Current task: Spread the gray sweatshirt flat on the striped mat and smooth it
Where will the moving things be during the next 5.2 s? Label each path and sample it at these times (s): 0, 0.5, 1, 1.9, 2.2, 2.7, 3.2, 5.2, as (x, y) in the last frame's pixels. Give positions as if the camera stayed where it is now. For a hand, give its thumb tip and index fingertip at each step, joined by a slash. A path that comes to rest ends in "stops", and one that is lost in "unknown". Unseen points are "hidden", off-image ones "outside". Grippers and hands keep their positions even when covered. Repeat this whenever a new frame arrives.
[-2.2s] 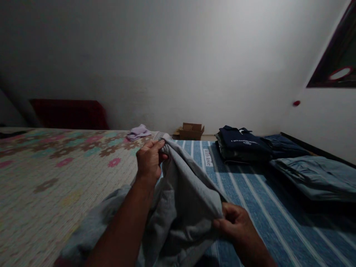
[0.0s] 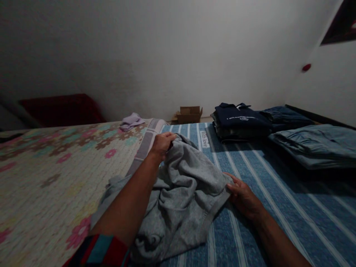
gray sweatshirt: (175, 197) (175, 205) (171, 192) (166, 202) (169, 201) (166, 202) (171, 208) (200, 243)
left hand: (178, 137)/(177, 139) (186, 167)/(187, 167) (185, 211)/(186, 197) (192, 250)/(200, 245) (189, 263)/(196, 236) (184, 246)/(193, 248) (198, 257)/(204, 253) (157, 218)/(163, 221)
right hand: (227, 185)/(219, 174) (227, 185)/(223, 175) (227, 188)/(222, 179) (229, 188)/(226, 183) (229, 190)/(225, 184) (230, 189)/(227, 185) (241, 184)/(237, 178) (250, 191)/(247, 192)

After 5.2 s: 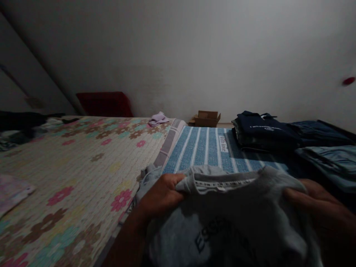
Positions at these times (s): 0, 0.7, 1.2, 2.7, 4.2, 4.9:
gray sweatshirt: (225, 222) (205, 176) (205, 176) (218, 171) (204, 161) (204, 165)
left hand: (190, 195)/(194, 199) (191, 157)/(186, 159) (193, 164)/(181, 168) (184, 140)/(186, 138) (176, 178)/(178, 177) (186, 170)/(186, 173)
right hand: (276, 191)/(272, 192) (234, 157)/(239, 157) (234, 172)/(238, 171) (281, 170)/(269, 157) (275, 201)/(277, 205) (229, 192)/(220, 191)

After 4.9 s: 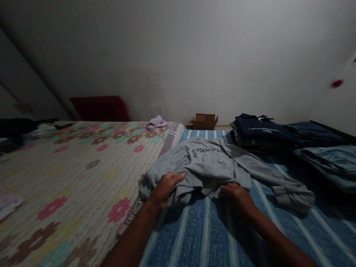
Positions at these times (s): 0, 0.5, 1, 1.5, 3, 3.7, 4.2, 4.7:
gray sweatshirt: (206, 169) (214, 189) (215, 191) (213, 193) (215, 195) (211, 195) (211, 192) (208, 190)
left hand: (187, 176)/(187, 178) (183, 205)/(175, 212) (174, 204)/(173, 190) (161, 203)/(160, 197) (150, 239)/(150, 223) (146, 240)/(146, 238) (178, 220)/(176, 208) (226, 193)/(228, 188)
right hand: (232, 196)/(222, 196) (296, 248)/(283, 248) (287, 241)/(288, 248) (288, 251)/(274, 234) (225, 265)/outside outside (227, 231)/(227, 237) (261, 196)/(264, 206)

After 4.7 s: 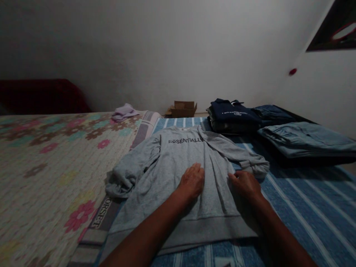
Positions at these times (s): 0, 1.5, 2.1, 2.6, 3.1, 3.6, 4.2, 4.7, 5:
left hand: (201, 178)/(203, 173) (226, 188)/(219, 175) (227, 191)/(220, 178) (216, 191)/(208, 177) (208, 189)/(197, 174) (192, 168)/(186, 158) (173, 167)/(172, 160) (127, 173)/(120, 165) (119, 176)/(112, 180)
right hand: (230, 175)/(233, 182) (251, 204)/(250, 195) (236, 190)/(233, 185) (224, 190)/(229, 175) (204, 173)/(207, 160) (194, 165)/(197, 156) (207, 161)/(212, 152) (209, 162)/(212, 154) (209, 163)/(213, 155)

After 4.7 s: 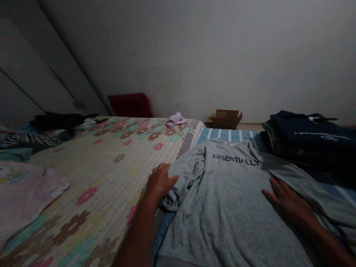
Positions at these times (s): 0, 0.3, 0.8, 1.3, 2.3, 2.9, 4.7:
gray sweatshirt: (234, 202) (234, 205) (238, 207) (239, 210) (234, 208) (232, 204) (231, 197)
left hand: (177, 178)/(172, 168) (171, 179)/(166, 181) (211, 187)/(213, 175) (223, 204)/(218, 184) (137, 163)/(142, 157) (169, 170)/(167, 163) unknown

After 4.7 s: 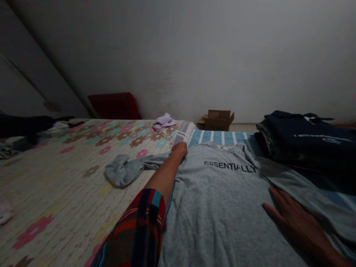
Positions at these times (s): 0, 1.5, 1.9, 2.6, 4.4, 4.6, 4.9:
gray sweatshirt: (228, 211) (234, 241) (244, 258) (243, 255) (234, 225) (233, 222) (228, 220)
right hand: (267, 204)/(270, 190) outside/(239, 245) outside outside unknown

